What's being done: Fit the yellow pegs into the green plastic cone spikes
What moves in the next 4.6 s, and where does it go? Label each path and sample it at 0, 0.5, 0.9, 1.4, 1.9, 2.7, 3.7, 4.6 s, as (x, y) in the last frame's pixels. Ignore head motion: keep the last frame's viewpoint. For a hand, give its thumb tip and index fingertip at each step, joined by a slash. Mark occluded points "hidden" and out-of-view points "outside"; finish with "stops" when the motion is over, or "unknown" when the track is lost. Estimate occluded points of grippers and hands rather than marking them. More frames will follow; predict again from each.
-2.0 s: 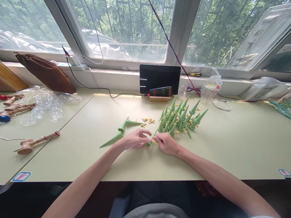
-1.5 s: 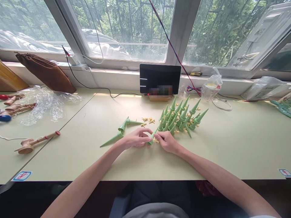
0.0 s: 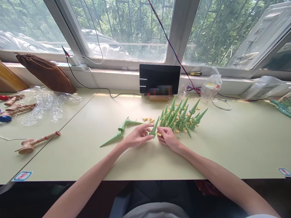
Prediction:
green plastic cone spike: (155, 129) (155, 127) (155, 128) (153, 132) (152, 136) (152, 136) (154, 129) (154, 129)
small yellow peg: (159, 134) (159, 133) (159, 134) (157, 138) (155, 142) (155, 141) (158, 136) (158, 135)
left hand: (154, 137)/(156, 127) (154, 134)/(157, 125) (154, 134)/(157, 127) (153, 137)/(155, 133) (153, 138)/(153, 137) (153, 138)/(154, 136) (154, 137)/(156, 128) (154, 136)/(156, 127)
right hand: (157, 127)/(161, 137) (159, 126)/(161, 137) (158, 128)/(162, 138) (154, 132)/(160, 141) (153, 136)/(159, 144) (154, 136)/(160, 143) (156, 129)/(161, 138) (156, 128)/(162, 139)

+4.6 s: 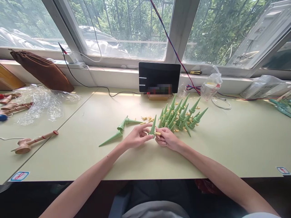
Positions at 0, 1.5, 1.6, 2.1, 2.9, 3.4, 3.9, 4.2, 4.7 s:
green plastic cone spike: (153, 128) (151, 136) (151, 136) (153, 132) (153, 128) (153, 129) (152, 132) (151, 135) (151, 137)
small yellow peg: (158, 134) (155, 142) (155, 142) (156, 139) (158, 134) (157, 134) (156, 138) (155, 141) (154, 143)
left hand: (154, 136)/(156, 126) (152, 139)/(152, 141) (153, 139)/(152, 141) (153, 138)/(155, 134) (154, 136)/(157, 130) (154, 136)/(157, 132) (154, 139)/(152, 134) (153, 141)/(152, 135) (152, 141)/(152, 137)
right hand: (156, 128)/(162, 138) (153, 137)/(160, 143) (153, 137)/(160, 143) (153, 132)/(160, 140) (156, 127)/(161, 138) (155, 128)/(161, 138) (153, 132)/(161, 141) (152, 136)/(160, 142) (151, 138)/(159, 145)

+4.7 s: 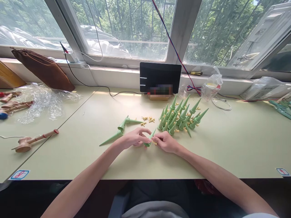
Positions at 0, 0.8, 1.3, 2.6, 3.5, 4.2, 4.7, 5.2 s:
green plastic cone spike: (151, 137) (153, 131) (154, 128) (151, 136) (154, 130) (154, 128) (154, 129) (152, 136)
small yellow peg: (155, 143) (157, 138) (158, 134) (155, 142) (157, 136) (159, 134) (158, 135) (155, 142)
left hand: (152, 141)/(153, 137) (154, 138)/(155, 129) (154, 136)/(156, 123) (152, 139)/(154, 134) (154, 138)/(156, 127) (154, 136)/(157, 124) (155, 136)/(159, 129) (152, 142)/(155, 142)
right hand: (152, 138)/(159, 145) (154, 132)/(159, 141) (157, 127)/(161, 138) (152, 137)/(160, 145) (155, 130)/(159, 139) (157, 127)/(161, 137) (156, 128)/(160, 138) (151, 137)/(159, 144)

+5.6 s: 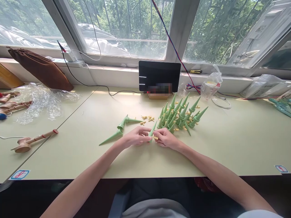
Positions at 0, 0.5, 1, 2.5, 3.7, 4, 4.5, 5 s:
green plastic cone spike: (152, 131) (154, 128) (153, 127) (152, 124) (151, 128) stops
small yellow peg: (156, 138) (158, 133) (157, 133) (154, 129) stops
left hand: (154, 138)/(156, 135) (154, 135)/(159, 126) (154, 135)/(158, 128) (153, 132)/(153, 127) (153, 132)/(152, 136) (153, 132)/(154, 132) (153, 133)/(156, 128) (154, 133)/(156, 134)
right hand: (152, 132)/(158, 141) (157, 126)/(160, 136) (156, 127)/(159, 137) (154, 129)/(155, 135) (155, 132)/(160, 139) (155, 131)/(158, 138) (155, 129)/(157, 135) (154, 130)/(157, 138)

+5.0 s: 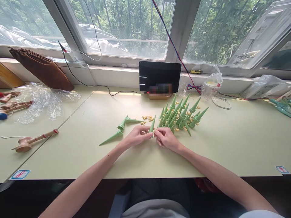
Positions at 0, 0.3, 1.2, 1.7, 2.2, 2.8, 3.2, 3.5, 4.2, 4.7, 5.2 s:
green plastic cone spike: (152, 127) (153, 126) (154, 126) (156, 127) (155, 127) (155, 127) (155, 127) (153, 126) (153, 129) (153, 129) (146, 124)
small yellow peg: (155, 131) (155, 131) (155, 132) (155, 134) (155, 135) (155, 135) (156, 135) (155, 132) (156, 129) (156, 128) (149, 126)
left hand: (154, 133)/(156, 134) (155, 133)/(157, 132) (154, 133)/(156, 135) (155, 135)/(155, 139) (155, 135)/(155, 140) (155, 135)/(155, 139) (155, 135)/(156, 138) (154, 132)/(153, 133) (153, 131)/(150, 134) (153, 132)/(149, 134) (147, 127)/(141, 131)
right hand: (154, 131)/(157, 138) (154, 130)/(157, 137) (153, 133)/(160, 138) (153, 136)/(159, 139) (153, 136)/(159, 139) (154, 136)/(160, 139) (154, 135)/(160, 138) (154, 133)/(157, 136) (150, 142)/(154, 146) (150, 141)/(157, 147) (149, 141)/(159, 148)

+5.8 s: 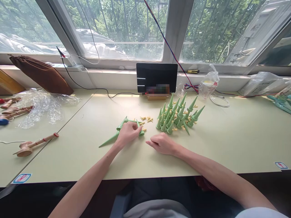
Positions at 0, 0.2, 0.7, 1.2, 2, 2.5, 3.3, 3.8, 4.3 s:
thin yellow peg: hidden hidden hidden (145, 118) (150, 129) (148, 135) (150, 133) stops
left hand: (142, 126)/(134, 133) (140, 122)/(137, 127) (140, 119)/(143, 118) (144, 117)/(145, 119) (147, 131)/(150, 131) (149, 135)/(152, 135) (142, 127)/(140, 128) (144, 128)/(142, 128) (145, 130)/(143, 131)
right hand: (148, 142)/(158, 146) (148, 141)/(156, 146) (148, 143)/(158, 146) (146, 143)/(158, 147) (152, 131)/(150, 131) (152, 133)/(151, 137) (151, 134)/(150, 135) stops

